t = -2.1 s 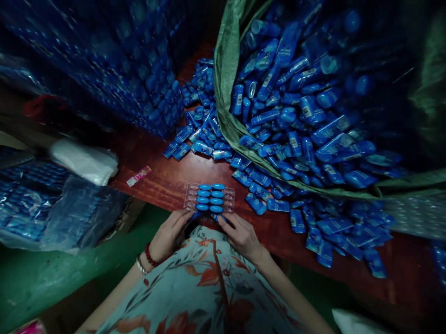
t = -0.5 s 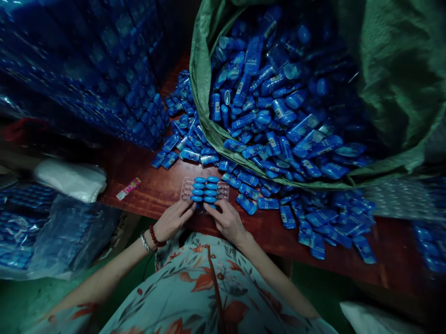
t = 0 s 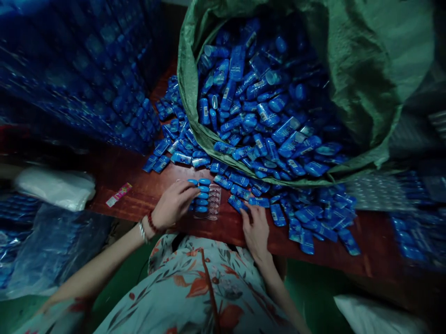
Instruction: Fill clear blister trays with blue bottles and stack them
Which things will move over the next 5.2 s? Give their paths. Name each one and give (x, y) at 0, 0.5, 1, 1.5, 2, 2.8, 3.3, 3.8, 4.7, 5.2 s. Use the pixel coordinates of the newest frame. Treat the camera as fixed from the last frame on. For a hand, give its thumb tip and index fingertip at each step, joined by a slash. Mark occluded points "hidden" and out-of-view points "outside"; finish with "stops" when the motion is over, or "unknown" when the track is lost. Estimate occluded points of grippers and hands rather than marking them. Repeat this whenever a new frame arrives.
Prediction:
small blue bottle: hidden (243, 179) (240, 183) (167, 223) (183, 215) (178, 220) stops
small blue bottle: (238, 204) (239, 212) (241, 215) (201, 221) (196, 213) (190, 220) stops
small blue bottle: hidden hidden hidden hidden hidden (172, 156) (163, 183) (166, 186) (161, 186) (172, 189)
small blue bottle: hidden hidden hidden hidden hidden (236, 191) (231, 188) (209, 186) (210, 189) (209, 190)
left hand: (197, 197)/(203, 193) (229, 186)/(238, 184) (226, 184)/(233, 184) (164, 227)/(165, 219) (178, 229)/(188, 219) (184, 160)/(176, 153) (165, 185)/(165, 180) (162, 188)/(166, 180) (159, 186)/(162, 180) (164, 194)/(169, 189)
right hand: (241, 211)/(241, 203) (239, 215)/(243, 212) (245, 219)/(247, 212) (207, 225)/(199, 218) (201, 226)/(197, 226) (241, 195)/(238, 187) (228, 192)/(228, 184) (215, 189)/(210, 181) (212, 192)/(207, 179) (212, 194)/(205, 181)

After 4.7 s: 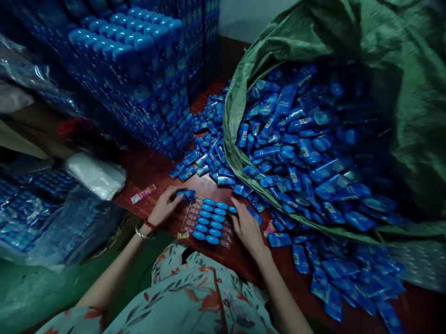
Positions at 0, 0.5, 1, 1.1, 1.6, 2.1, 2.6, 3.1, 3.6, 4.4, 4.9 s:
small blue bottle: (185, 195) (194, 200) (196, 199) hidden hidden hidden hidden (202, 201) (196, 201) stops
small blue bottle: (231, 210) (230, 210) (229, 211) (230, 210) (233, 215) (256, 215) (239, 215) (234, 207) stops
small blue bottle: hidden hidden hidden hidden hidden hidden hidden (188, 174) (187, 174) (182, 210) (195, 208)
small blue bottle: hidden hidden hidden hidden hidden hidden hidden hidden (253, 216) (242, 219) (233, 213)
left hand: (185, 195)/(187, 189) (186, 204)/(191, 199) (192, 199)/(194, 200) (194, 198)/(195, 200) (195, 201)/(195, 202) (195, 201)/(195, 203) (195, 203)/(195, 203) (197, 202)/(197, 204) (185, 184)/(185, 176) (179, 210)/(176, 205) (188, 210)/(195, 210)
right hand: (234, 214)/(230, 199) (233, 216)/(229, 200) (234, 214)/(227, 205) (233, 214)/(227, 206) (236, 216)/(230, 210) (252, 216)/(256, 211) (236, 217)/(239, 206) (238, 207)/(234, 207) (264, 218)/(262, 212) (247, 226)/(244, 218) (237, 219)/(227, 214)

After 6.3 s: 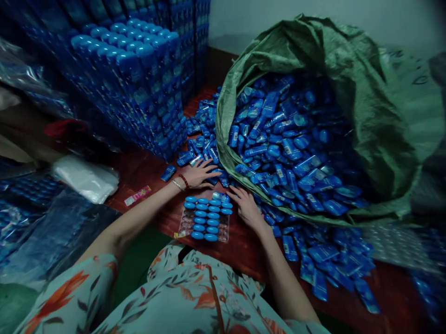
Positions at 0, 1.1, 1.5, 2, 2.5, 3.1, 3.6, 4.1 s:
small blue bottle: hidden (200, 178) (167, 209) (186, 212) stops
small blue bottle: hidden (230, 198) (246, 226) (227, 220) (225, 219) stops
small blue bottle: hidden (194, 193) (194, 193) (194, 193) (194, 193) (192, 189) (175, 224) (186, 221)
small blue bottle: hidden hidden (241, 211) (241, 211) (241, 211) (236, 207) (228, 228) (224, 228)
left hand: (212, 186)/(220, 174) (198, 184)/(197, 174) (163, 211)/(158, 203) (181, 223)/(191, 215) (187, 222)/(193, 213) (189, 190)/(187, 186) (167, 230)/(170, 220) (182, 229)/(192, 221)
right hand: (241, 203)/(226, 191) (233, 200)/(234, 198) (253, 229)/(254, 221) (233, 226)/(222, 220) (224, 223)/(218, 218) (239, 211)/(234, 203) (234, 236)/(229, 227) (225, 231)/(218, 226)

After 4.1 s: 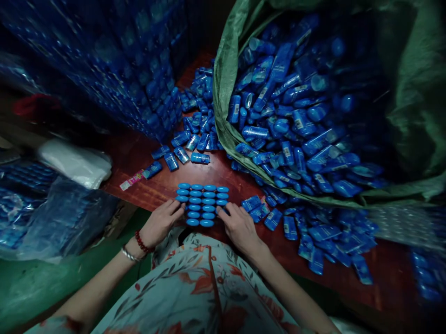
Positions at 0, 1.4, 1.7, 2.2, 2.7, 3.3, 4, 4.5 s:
small blue bottle: (152, 170) (178, 214) (181, 212) (180, 206) stops
small blue bottle: (251, 203) (222, 220) (221, 216) stops
small blue bottle: hidden hidden hidden (168, 161) (170, 155) (152, 177) (165, 214) (175, 214)
small blue bottle: hidden hidden hidden (179, 154) (179, 150) (204, 164) (219, 222) (218, 220)
left hand: (179, 213)/(189, 205) (172, 219)/(180, 211) (176, 218)/(185, 214) (171, 201)/(174, 193) (179, 163)/(168, 149) (160, 177)/(160, 169) (166, 220)/(165, 213) (168, 218)/(178, 212)
right hand: (224, 214)/(217, 208) (230, 224)/(222, 218) (226, 221)/(218, 221) (226, 216)/(225, 206) (183, 153)/(180, 144) (206, 167)/(204, 156) (227, 227)/(219, 220) (224, 227)/(213, 215)

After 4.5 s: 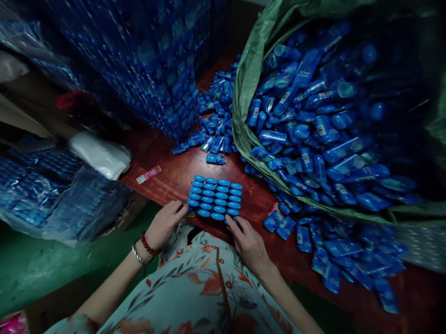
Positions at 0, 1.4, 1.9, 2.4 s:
clear blister tray: (214, 199) (193, 126) outside outside
small blue bottle: (206, 206) (180, 147) hidden hidden
small blue bottle: (220, 210) (221, 131) hidden hidden
small blue bottle: (203, 213) (186, 166) hidden hidden
small blue bottle: (217, 216) (225, 150) hidden hidden
small blue bottle: (199, 179) (117, 88) hidden hidden
small blue bottle: (236, 186) (235, 42) hidden hidden
small blue bottle: (197, 185) (124, 107) hidden hidden
small blue bottle: (236, 193) (240, 60) hidden hidden
small blue bottle: (196, 190) (131, 125) hidden hidden
small blue bottle: (235, 199) (246, 79) hidden hidden
small blue bottle: (194, 197) (135, 143) hidden hidden
small blue bottle: (234, 205) (251, 99) hidden hidden
small blue bottle: (193, 203) (163, 158) hidden hidden
small blue bottle: (233, 212) (250, 125) hidden hidden
small blue bottle: (188, 210) (166, 171) hidden hidden
small blue bottle: (229, 221) (255, 139) hidden hidden
bunch of blue bottles: hidden hidden (208, 107) (217, 76)
left hand: (181, 213)/(189, 208) (187, 160)/(164, 117) outside (189, 150)/(187, 142)
right hand: (234, 228)/(224, 215) (240, 106)/(252, 38) outside (193, 91)/(195, 86)

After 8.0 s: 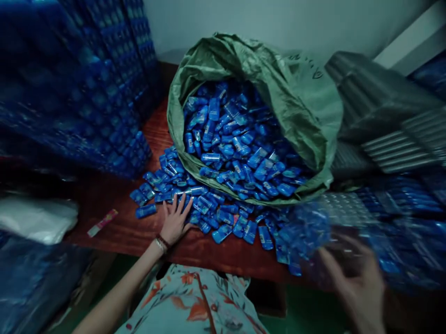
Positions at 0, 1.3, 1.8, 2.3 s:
clear blister tray: (326, 243) (184, 244) stops
bunch of blue bottles: (183, 193) (169, 187) stops
left hand: (192, 221)/(192, 200) (187, 216)/(189, 211) (173, 231)/(169, 209) (170, 219)/(165, 213)
right hand: (320, 246)/(334, 230) (207, 232)/(205, 222) (210, 226)/(212, 214) (201, 241)/(203, 230)

